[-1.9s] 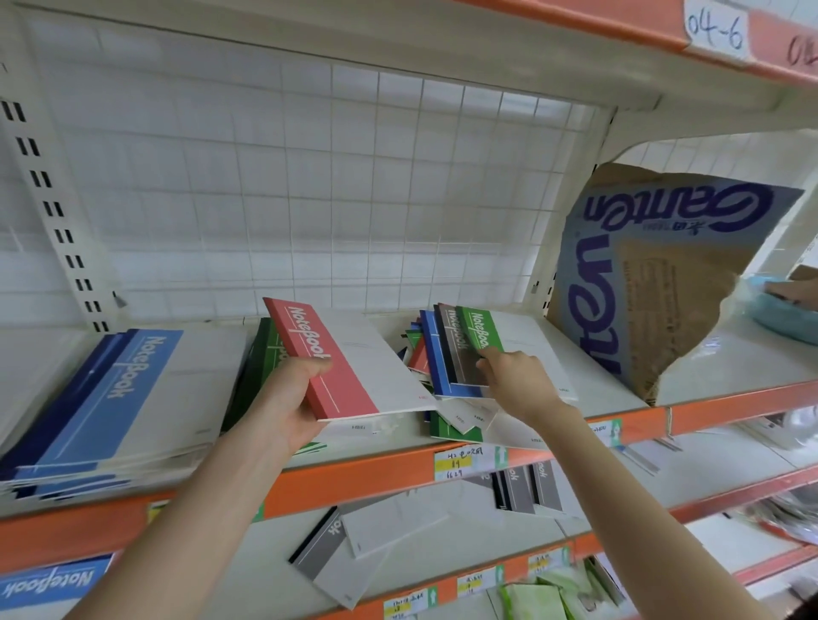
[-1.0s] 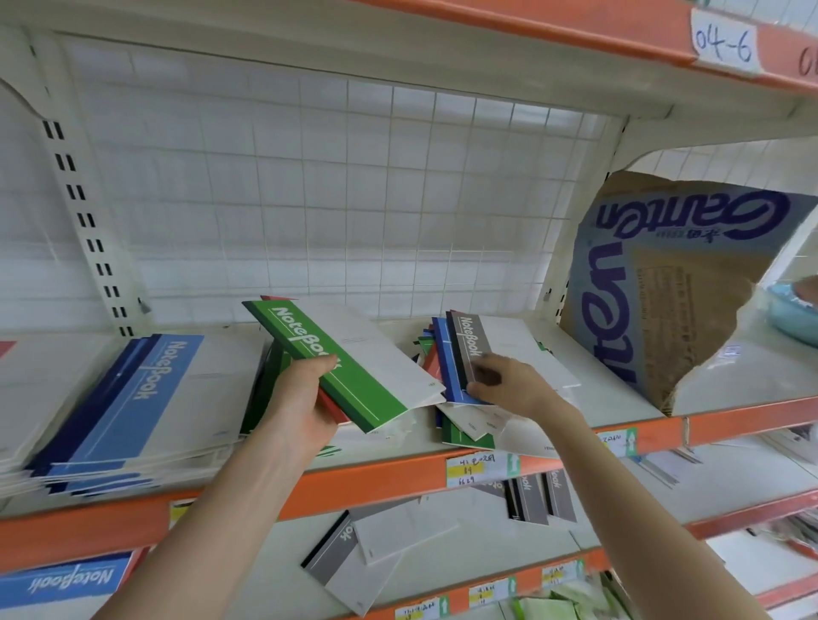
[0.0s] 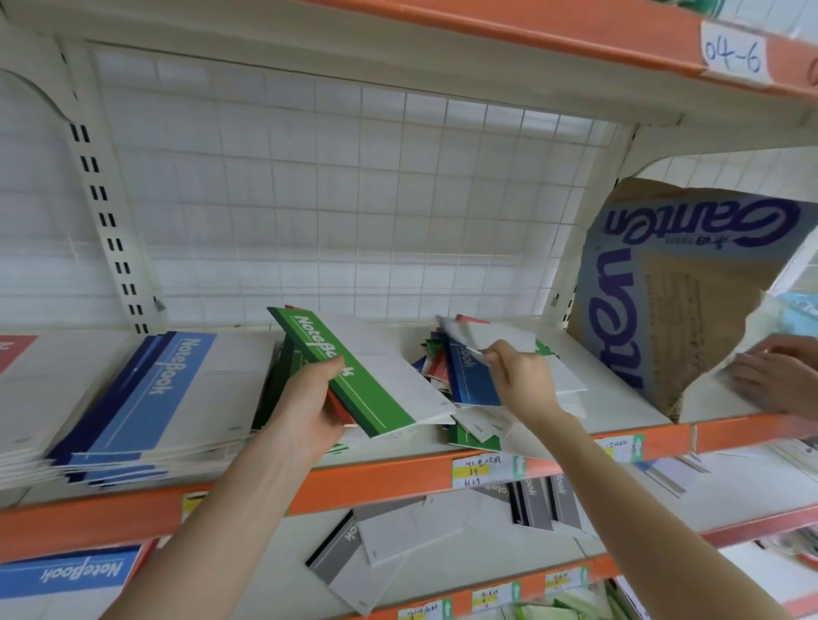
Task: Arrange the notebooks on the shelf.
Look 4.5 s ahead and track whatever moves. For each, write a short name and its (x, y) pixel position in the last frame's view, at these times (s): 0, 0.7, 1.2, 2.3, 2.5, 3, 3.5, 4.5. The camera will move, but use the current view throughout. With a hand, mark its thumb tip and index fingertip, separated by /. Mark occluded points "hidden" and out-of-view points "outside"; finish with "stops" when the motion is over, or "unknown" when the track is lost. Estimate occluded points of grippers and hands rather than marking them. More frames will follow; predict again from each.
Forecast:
green and white notebook: (364, 368) (346, 372) hidden hidden hidden hidden hidden hidden
gray and white notebook: (496, 343) (376, 369) (381, 368) hidden hidden hidden hidden hidden
blue and white notebook: (501, 371) (501, 362) (437, 357) (367, 373) (382, 373) hidden hidden hidden
red and white notebook: (527, 354) (527, 354) (527, 354) (488, 347) (408, 359) (365, 367) (363, 365) hidden
green and white notebook: hidden hidden hidden (513, 365) (513, 365) (513, 365) (503, 365) (347, 371)
left hand: (352, 357)/(359, 353) (356, 367)/(359, 354) (347, 344)/(359, 347) (340, 362)/(341, 353) (346, 348)/(352, 346) (338, 365)/(338, 353) (335, 362)/(334, 352) (298, 362)/(310, 359)
right hand: (491, 341)/(490, 357) (459, 398)/(460, 366) (455, 371)/(447, 377) (487, 355)/(489, 357) (434, 373)/(427, 372) (460, 374)/(472, 370) (444, 384)/(472, 396) (421, 352)/(420, 386)

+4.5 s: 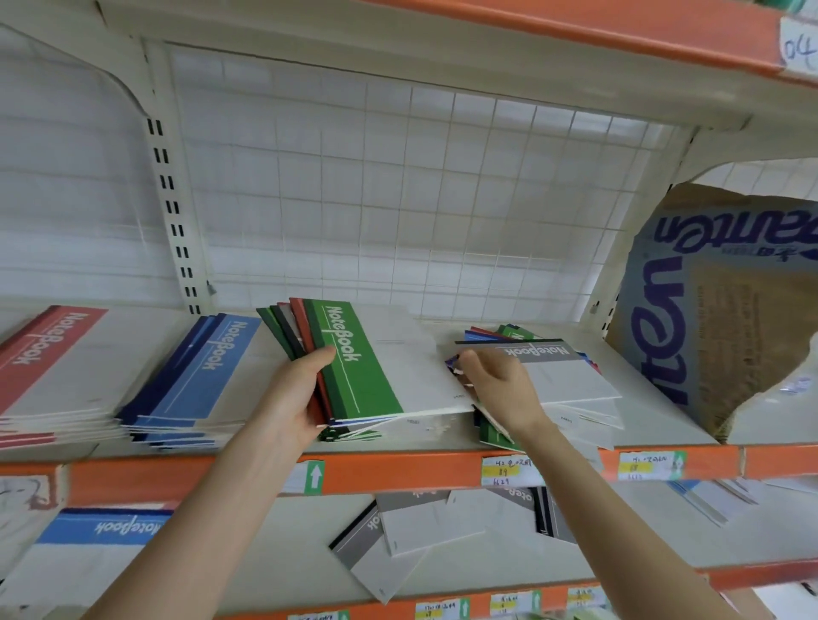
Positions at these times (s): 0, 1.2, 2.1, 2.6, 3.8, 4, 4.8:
gray and white notebook: hidden hidden hidden hidden (56, 382) (77, 377) (45, 376)
blue and white notebook: hidden hidden hidden outside (196, 332) (260, 347) (230, 364)
red and white notebook: hidden (253, 368) (93, 364) (127, 346) (64, 364) stops
left hand: (341, 348)/(352, 346) (202, 361)/(212, 358) outside outside outside outside outside
right hand: (459, 348)/(455, 382) (435, 372)/(437, 383) (163, 363)/(163, 368) (158, 336)/(165, 324) (218, 335)/(233, 330) (281, 348)/(295, 341) (33, 373)/(27, 373)

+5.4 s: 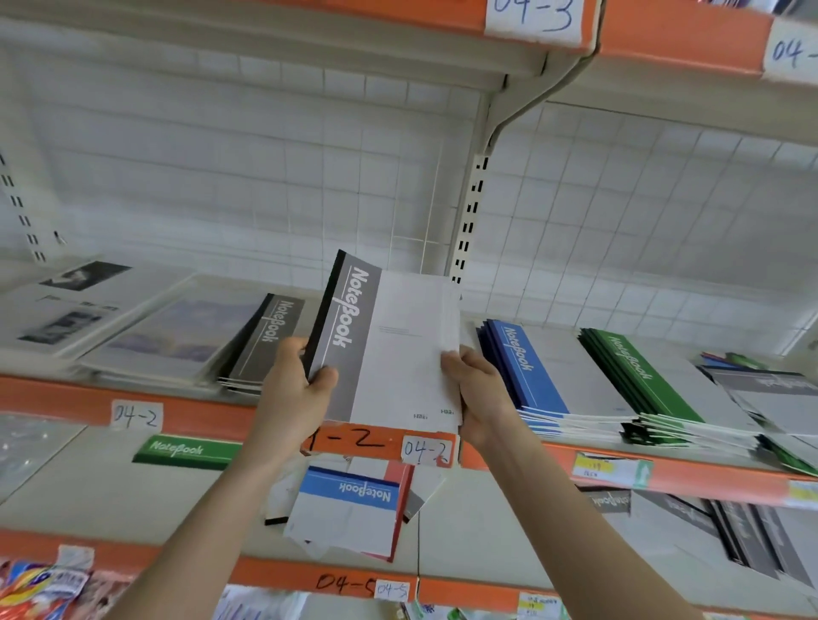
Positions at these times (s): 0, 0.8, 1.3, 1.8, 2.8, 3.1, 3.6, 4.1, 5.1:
red and white notebook: hidden (440, 358) (474, 362) (512, 366) (512, 348) (425, 357) (417, 356) stops
green and white notebook: hidden (444, 351) (441, 348) (576, 373) (668, 381) stops
gray and white notebook: (387, 345) (305, 345) (304, 345) (304, 345) (304, 345) (304, 345) (304, 345) (304, 345) hidden
gray and white notebook: (776, 400) (776, 400) (776, 400) (776, 400) (776, 400) (776, 400) (776, 400) (776, 400) (755, 373)
left hand: (326, 358)/(317, 333) (338, 404)/(325, 398) (385, 353)/(411, 353) (506, 371)/(500, 348) (527, 362)/(521, 327) (429, 356)/(409, 324) (504, 404)/(475, 404) (592, 390)/(556, 384) (775, 350)/(745, 360)
right hand: (439, 354)/(437, 357) (489, 351)/(483, 351) (486, 353)/(478, 357) (609, 395)/(614, 394) (637, 361)/(637, 345) (599, 357)/(598, 337) (604, 363)/(599, 345) (667, 384)/(661, 374) outside/(814, 402)

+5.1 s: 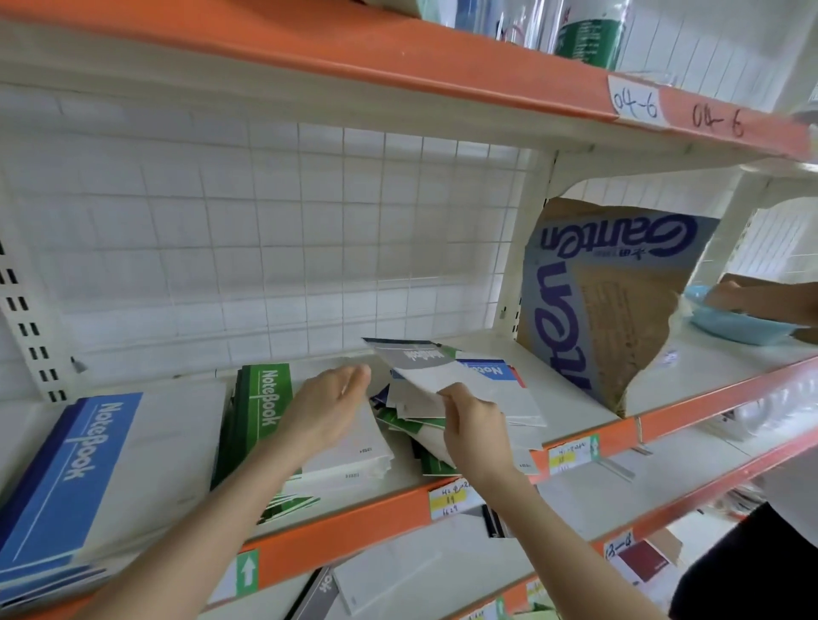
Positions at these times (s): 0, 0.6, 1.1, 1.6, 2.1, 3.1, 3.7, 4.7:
gray and white notebook: (428, 366) (338, 393) (305, 409) (316, 422) (287, 419) hidden hidden hidden
blue and white notebook: (479, 387) (460, 389) (462, 388) (351, 398) (304, 416) (329, 424) hidden hidden
red and white notebook: hidden hidden hidden (468, 393) (468, 391) (338, 415) (334, 418) hidden
green and white notebook: hidden hidden hidden hidden hidden (462, 397) (464, 381) (325, 427)
left hand: (371, 358)/(372, 370) (308, 406)/(314, 399) (264, 429)/(269, 419) (277, 396)/(291, 405) (266, 423)/(261, 411) (301, 415)/(301, 410) (298, 424)/(296, 415) (298, 427)/(297, 417)
right hand: (455, 399)/(442, 395) (436, 397)/(435, 377) (396, 404)/(424, 401) (403, 425)/(380, 422) (390, 391)/(410, 398) (413, 438)/(396, 450) (452, 405)/(456, 397) (449, 422)/(455, 406)

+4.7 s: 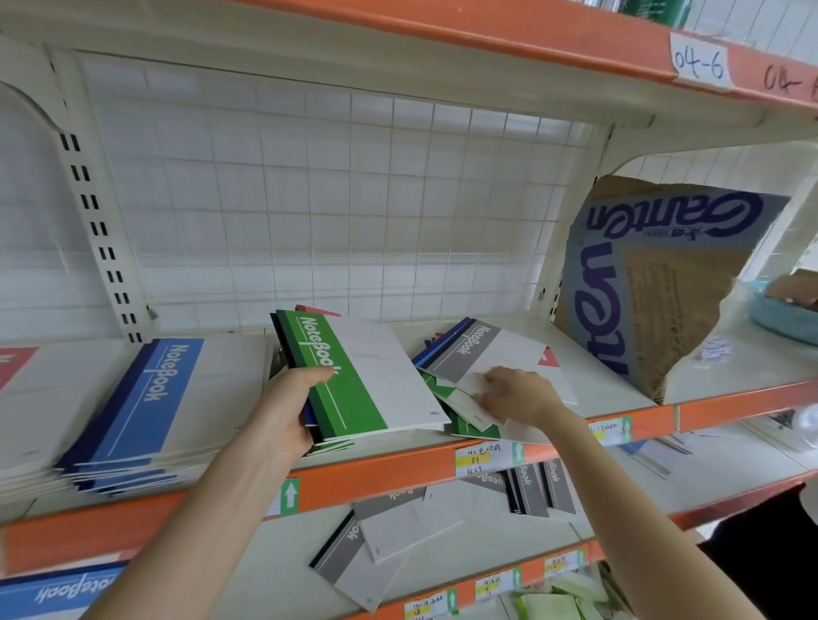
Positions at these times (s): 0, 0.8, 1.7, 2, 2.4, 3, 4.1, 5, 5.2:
green and white notebook: (364, 373) (384, 382) hidden hidden hidden hidden hidden hidden hidden
gray and white notebook: (488, 362) (434, 349) (367, 380) (374, 384) hidden hidden hidden hidden hidden
blue and white notebook: hidden (490, 354) (476, 349) (388, 365) (368, 366) (353, 366) hidden hidden hidden
red and white notebook: (537, 373) (537, 373) (537, 373) (537, 373) (508, 368) (509, 364) (362, 352) hidden hidden
green and white notebook: hidden hidden hidden hidden hidden hidden (485, 367) (376, 361) (374, 360)
left hand: (339, 375)/(339, 365) (346, 358)/(355, 365) (337, 367)/(336, 367) (351, 350)/(352, 357) (340, 358)/(335, 355) (327, 356)/(321, 351) (327, 352)/(328, 353) (352, 348)/(355, 355) (345, 358)/(346, 358)
right hand: (478, 390)/(485, 376) (497, 369)/(483, 366) (499, 381)/(497, 370) (452, 395)/(429, 386) (461, 375)/(470, 380) (465, 380)/(467, 376) (463, 397)/(476, 404) (418, 391)/(406, 387) (439, 368)/(428, 375)

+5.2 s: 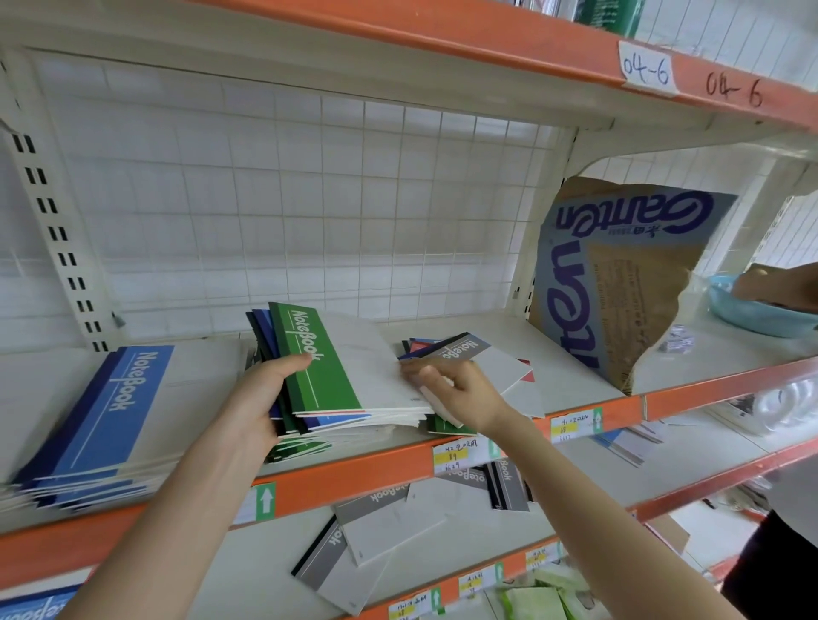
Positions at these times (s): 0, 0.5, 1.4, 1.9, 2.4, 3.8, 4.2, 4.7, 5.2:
green and white notebook: (349, 360) (329, 365) hidden hidden hidden hidden hidden outside outside
gray and white notebook: (473, 367) (463, 369) (341, 372) (335, 374) hidden outside outside outside outside
blue and white notebook: hidden hidden (461, 366) (455, 345) (324, 362) (149, 400) stops
left hand: (320, 360)/(321, 360) (299, 367)/(303, 368) (303, 368)/(304, 371) (295, 365)/(298, 370) (278, 364)/(282, 367) outside outside outside outside
right hand: (415, 366)/(404, 374) (444, 388)/(449, 397) (440, 385)/(445, 388) (475, 360)/(470, 361) (394, 376)/(379, 376) (193, 393)/(220, 371) outside outside outside

